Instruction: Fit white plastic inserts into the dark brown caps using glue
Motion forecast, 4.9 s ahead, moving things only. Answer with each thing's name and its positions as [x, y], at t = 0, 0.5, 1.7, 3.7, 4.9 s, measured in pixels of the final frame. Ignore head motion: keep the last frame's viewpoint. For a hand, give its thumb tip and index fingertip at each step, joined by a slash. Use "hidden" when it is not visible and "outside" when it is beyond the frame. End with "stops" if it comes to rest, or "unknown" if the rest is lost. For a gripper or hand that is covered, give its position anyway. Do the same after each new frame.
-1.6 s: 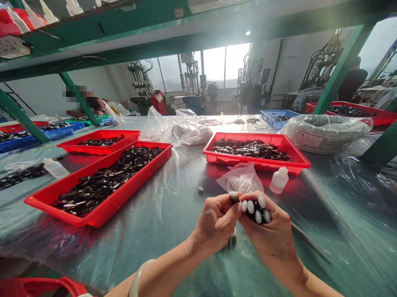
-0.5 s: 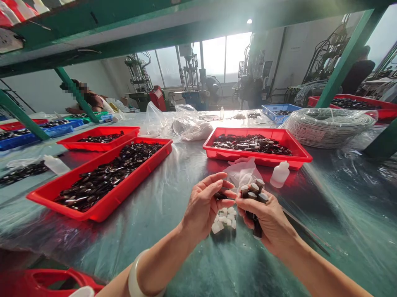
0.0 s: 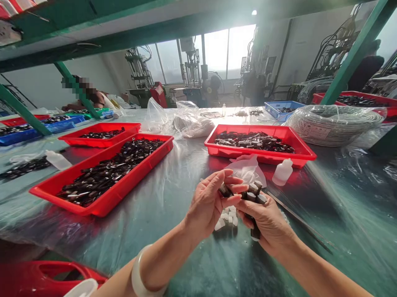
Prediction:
brown cap with white insert: [225, 190] [234, 183] [234, 188] hidden hidden
left hand: [223, 172]/[233, 172] [239, 186]/[244, 179] [251, 195]/[234, 201] [229, 195]/[232, 197] [122, 178]/[121, 172]
right hand: [234, 198]/[238, 197] [243, 193]/[244, 192] [242, 192]/[240, 200] unknown

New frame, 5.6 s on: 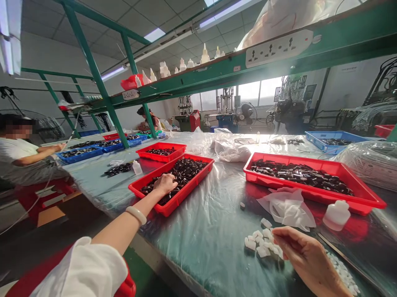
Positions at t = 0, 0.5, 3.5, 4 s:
handful of dark brown caps: hidden [169, 173] [241, 202] [241, 202]
translucent white glue bottle: [336, 215] [336, 215] [336, 215] [334, 205]

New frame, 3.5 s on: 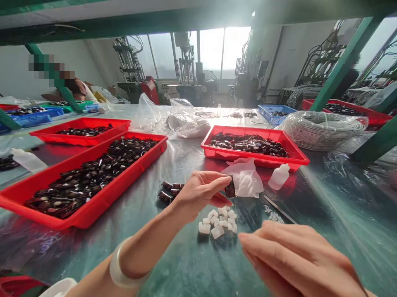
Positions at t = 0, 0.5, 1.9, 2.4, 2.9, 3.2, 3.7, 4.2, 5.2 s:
dark brown cap: [230, 187] [231, 191] [262, 221] [264, 224] [263, 225] [263, 225] [264, 226] [265, 227] [266, 230]
translucent white glue bottle: [279, 177] [279, 176] [281, 197] [281, 201] [283, 201] [283, 202] [284, 203] [283, 203] [285, 206]
left hand: [235, 178]/[236, 185] [235, 181]/[238, 192] [273, 237]/[276, 235] [275, 240]/[276, 240] [272, 240]/[275, 240] [272, 240]/[275, 240] [272, 240]/[275, 241] [272, 243]/[277, 243] [270, 244]/[278, 245]

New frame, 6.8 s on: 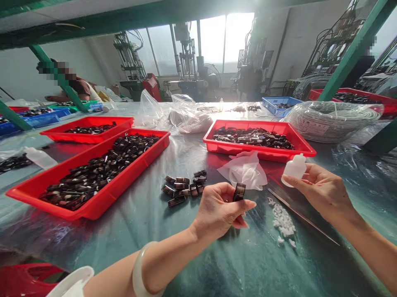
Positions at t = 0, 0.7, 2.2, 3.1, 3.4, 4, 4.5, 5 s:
dark brown cap: [239, 193] [236, 181] [265, 214] [265, 216] [267, 218] [267, 220] stops
translucent white glue bottle: [293, 171] [294, 174] [289, 193] [291, 195] [290, 195] [290, 196] [293, 197] [293, 196]
left hand: [259, 201]/[243, 204] [253, 187]/[245, 205] [284, 235]/[260, 244] [284, 239]/[259, 247] [286, 240]/[260, 248] [287, 243]/[260, 249] [284, 241]/[257, 247] [283, 243]/[264, 250]
right hand: [285, 175]/[287, 168] [285, 178]/[290, 159] [294, 189]/[282, 185] [297, 189]/[283, 189] [296, 189]/[284, 188] [295, 191]/[282, 188] [298, 193]/[287, 190] [299, 189]/[285, 187]

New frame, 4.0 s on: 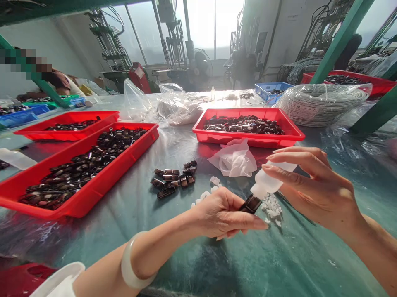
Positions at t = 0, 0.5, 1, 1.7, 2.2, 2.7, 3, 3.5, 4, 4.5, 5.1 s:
dark brown cap: [251, 205] [249, 204] [250, 206] [250, 205] [247, 215] [235, 191] [230, 182] [212, 164] [222, 170] [225, 171] [245, 185]
translucent white glue bottle: [270, 180] [272, 180] [272, 179] [270, 177] [285, 157] [283, 162] stops
left hand: [267, 225]/[243, 233] [264, 224]/[240, 231] [264, 226]/[247, 234] [262, 226]/[252, 236] [263, 231]/[266, 217] [253, 200]/[251, 207] [248, 190]/[245, 206] [225, 164]/[226, 179] [234, 173]/[236, 183] [236, 173]/[239, 183] [252, 192]/[260, 199]
right hand: [279, 175]/[263, 172] [281, 177]/[267, 174] [282, 172]/[266, 171] [281, 173]/[264, 169] [275, 162]/[278, 157] [273, 166]/[278, 152] [284, 159]/[308, 127] [232, 211]/[219, 206] [225, 209]/[226, 209] [230, 202]/[230, 210] [255, 181]/[253, 174]

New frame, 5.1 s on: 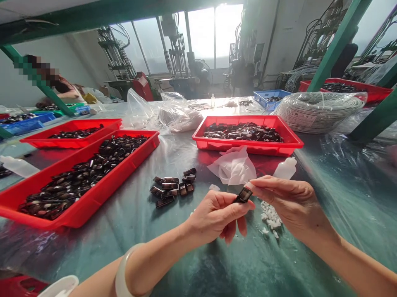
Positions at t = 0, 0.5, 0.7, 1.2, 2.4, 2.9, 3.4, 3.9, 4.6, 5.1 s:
dark brown cap: [244, 196] [242, 197] [241, 198] [242, 202] [243, 204] [242, 206] [241, 201] [243, 215] stops
white plastic insert: [249, 187] [246, 189] [246, 191] [245, 196] [245, 197] [246, 199] [245, 194] [249, 212] stops
left hand: [251, 204]/[260, 210] [250, 204]/[257, 215] [251, 207]/[255, 221] [251, 212]/[252, 227] [254, 212]/[255, 228] [252, 217]/[261, 216] [250, 213]/[259, 216] [256, 225]/[263, 219] [256, 224]/[262, 238] [256, 226]/[261, 237]
right hand: [254, 192]/[252, 184] [253, 201]/[249, 189] [252, 202]/[249, 191] [250, 204]/[248, 196] [256, 206]/[249, 199] [269, 215]/[269, 226] [267, 211]/[263, 219] [260, 200]/[261, 207] [262, 218]/[254, 219] [262, 218]/[255, 222]

